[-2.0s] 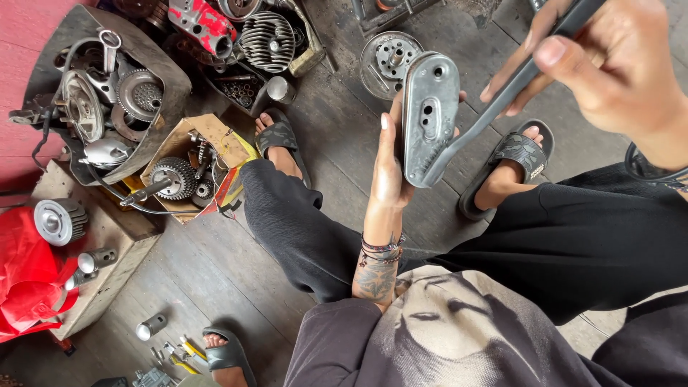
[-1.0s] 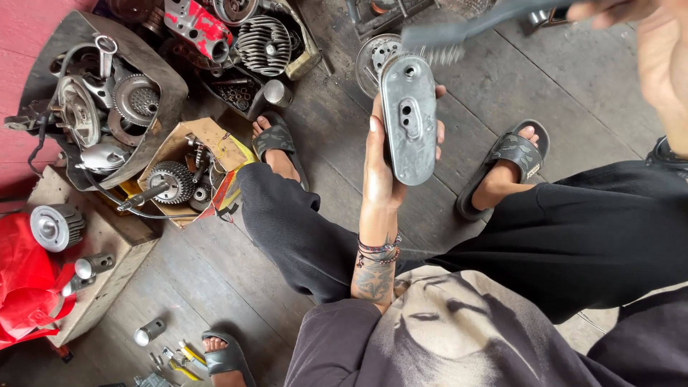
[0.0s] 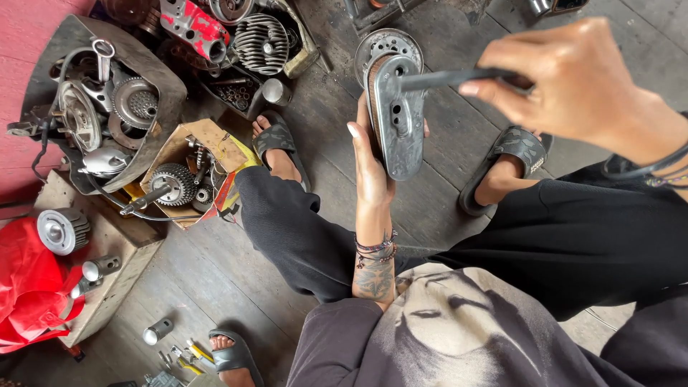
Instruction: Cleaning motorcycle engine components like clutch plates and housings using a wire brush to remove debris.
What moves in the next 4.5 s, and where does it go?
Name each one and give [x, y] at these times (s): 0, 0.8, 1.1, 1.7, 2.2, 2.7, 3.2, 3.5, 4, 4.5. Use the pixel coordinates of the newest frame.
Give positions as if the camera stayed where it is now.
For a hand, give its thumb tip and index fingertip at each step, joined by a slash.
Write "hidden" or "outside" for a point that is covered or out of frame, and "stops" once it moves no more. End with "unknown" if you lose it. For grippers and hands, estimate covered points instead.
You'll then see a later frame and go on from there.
black-handled wire brush: [489, 77] [484, 97] [493, 99] [491, 124] [494, 119] [493, 119] [492, 117] [493, 114] [496, 114] [509, 113]
left hand: [351, 124]/[392, 82] [349, 125]/[387, 80] [366, 126]/[388, 85] [366, 124]/[362, 86] [372, 123]/[364, 82] [371, 125]/[367, 83] [364, 125]/[365, 87] [367, 126]/[373, 87] [373, 121]/[377, 87] [378, 124]/[378, 83]
right hand: [465, 86]/[491, 81] [460, 110]/[488, 107] [471, 106]/[487, 94] [484, 138]/[435, 117] [476, 131]/[435, 104] [487, 125]/[438, 109] [475, 121]/[436, 108] [477, 123]/[436, 108] [484, 121]/[432, 109] [484, 180]/[456, 100]

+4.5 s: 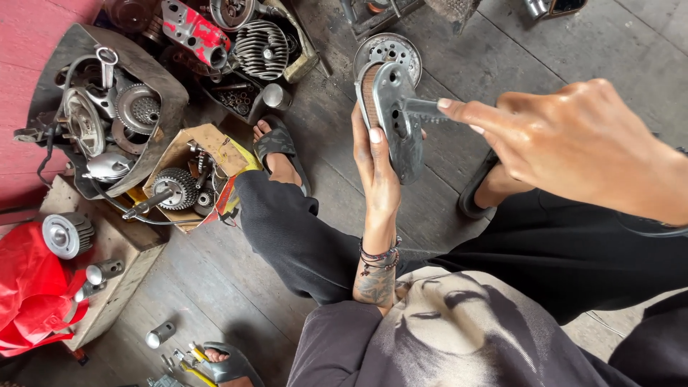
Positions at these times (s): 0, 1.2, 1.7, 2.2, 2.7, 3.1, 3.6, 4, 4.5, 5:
oval metal air filter: [392, 120] [398, 124] [398, 122] [399, 121] [400, 121] [404, 122] [392, 118] [388, 119] [407, 116] [417, 119]
black-handled wire brush: [505, 116] [506, 125] [510, 128] [510, 129] [506, 135] [513, 127] [507, 126] [508, 136] [532, 113] [533, 136]
left hand: [375, 128]/[376, 88] [380, 135]/[376, 94] [381, 130]/[376, 90] [381, 127]/[378, 88] [374, 129]/[375, 88] [384, 129]/[385, 88] [372, 126]/[366, 87] [369, 130]/[361, 88] [384, 118]/[395, 77] [393, 117]/[405, 78]
right hand: [482, 183]/[452, 104] [474, 202]/[450, 105] [481, 202]/[456, 108] [482, 189]/[455, 107] [487, 197]/[452, 125] [490, 204]/[462, 115] [489, 196]/[453, 115] [487, 179]/[453, 127] [480, 140]/[443, 141] [495, 176]/[457, 170]

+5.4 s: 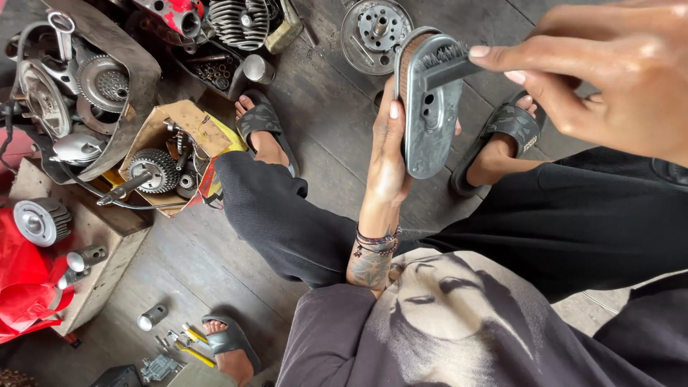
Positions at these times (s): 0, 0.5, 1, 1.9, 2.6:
oval metal air filter: [429, 103] [440, 118] [390, 88] [355, 109] [358, 114]
black-handled wire brush: [543, 56] [564, 35] [557, 81] [590, 54] [587, 53]
left hand: [395, 102]/[423, 66] [402, 116]/[429, 78] [353, 92]/[382, 45] [357, 102]/[341, 94] [360, 80]/[355, 59]
right hand: [520, 49]/[478, 57] [535, 25]/[506, 16] [498, 116]/[463, 108] [547, 66]/[527, 51] [546, 71]/[527, 58]

